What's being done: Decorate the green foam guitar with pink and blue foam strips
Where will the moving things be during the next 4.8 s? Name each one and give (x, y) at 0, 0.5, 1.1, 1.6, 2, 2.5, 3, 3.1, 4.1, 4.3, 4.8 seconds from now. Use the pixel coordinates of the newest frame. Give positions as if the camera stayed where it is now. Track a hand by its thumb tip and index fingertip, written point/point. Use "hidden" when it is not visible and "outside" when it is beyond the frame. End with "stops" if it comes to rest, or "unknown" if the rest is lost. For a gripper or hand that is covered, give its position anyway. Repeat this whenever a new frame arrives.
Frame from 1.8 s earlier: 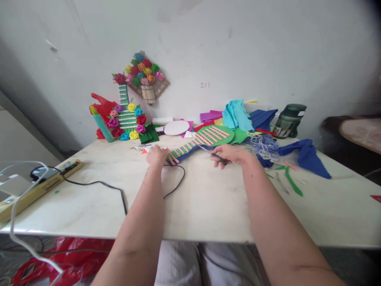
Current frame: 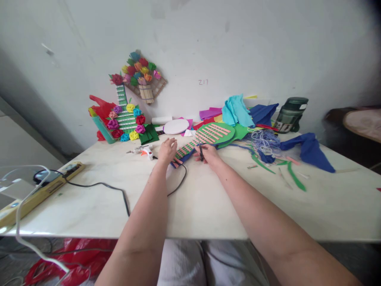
black-handled scissors: (201, 151) (206, 146) (218, 144) (208, 143) (200, 141) (200, 140) (202, 140) (202, 140) (202, 140) (203, 139) (208, 139)
left hand: (175, 143)/(177, 142) (194, 153)/(190, 147) (189, 147)/(188, 147) (190, 154)/(190, 152) (189, 151)/(190, 150) (188, 154)/(187, 147) (188, 151)/(188, 147) (188, 151)/(188, 147) (190, 148)/(189, 149) stops
right hand: (194, 146)/(196, 147) (200, 142)/(201, 143) (213, 139)/(213, 141) (201, 147)/(205, 144) (198, 147)/(199, 145) (197, 147)/(199, 145) (198, 147)/(200, 144) (198, 147)/(200, 143) (198, 147)/(199, 142) (198, 146)/(199, 140) (206, 146)/(207, 143)

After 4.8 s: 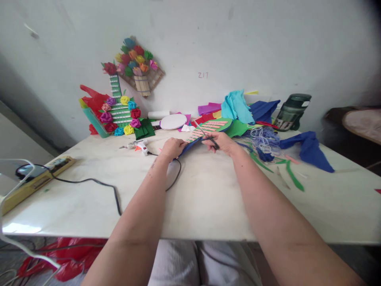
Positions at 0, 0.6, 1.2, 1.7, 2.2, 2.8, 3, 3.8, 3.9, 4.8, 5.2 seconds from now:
black-handled scissors: (206, 136) (211, 148) (206, 147) (205, 146) (205, 145) (205, 144) (205, 145) (204, 147) (204, 147) (202, 145) (205, 146)
right hand: (203, 143)/(204, 140) (218, 157)/(211, 152) (214, 154)/(205, 148) (210, 152)/(203, 147) (210, 152)/(204, 145) (211, 149)/(204, 145) (210, 150)/(204, 146) (210, 153)/(204, 148) (210, 153)/(203, 148) (206, 150)/(200, 148) (212, 151)/(204, 147)

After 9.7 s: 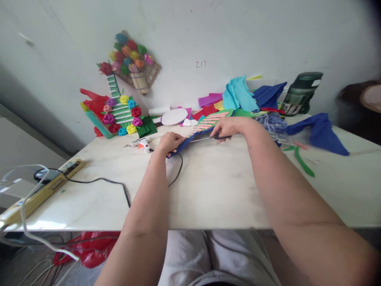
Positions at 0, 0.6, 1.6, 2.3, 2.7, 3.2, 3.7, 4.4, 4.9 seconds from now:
left hand: (187, 139)/(184, 142) (187, 139)/(184, 142) (187, 139)/(184, 141) (188, 140)/(185, 141) (186, 145)/(185, 140) (185, 145)/(187, 140) stops

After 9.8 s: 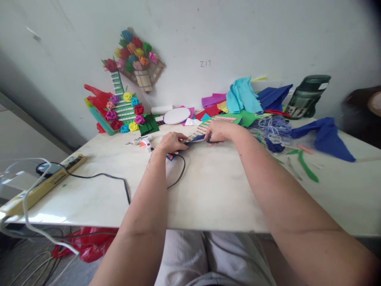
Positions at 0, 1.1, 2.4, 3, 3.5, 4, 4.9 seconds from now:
green foam guitar with pink and blue strips: (207, 127) (207, 129) (207, 132) (206, 133) (204, 128) (215, 108) (231, 101)
black-handled scissors: (205, 140) hidden (209, 137) (208, 138) (204, 120) (198, 124) (214, 114)
left hand: (186, 148)/(187, 139) (186, 146)/(186, 137) (186, 147)/(188, 137) (186, 147)/(189, 137) (185, 144)/(186, 131) unknown

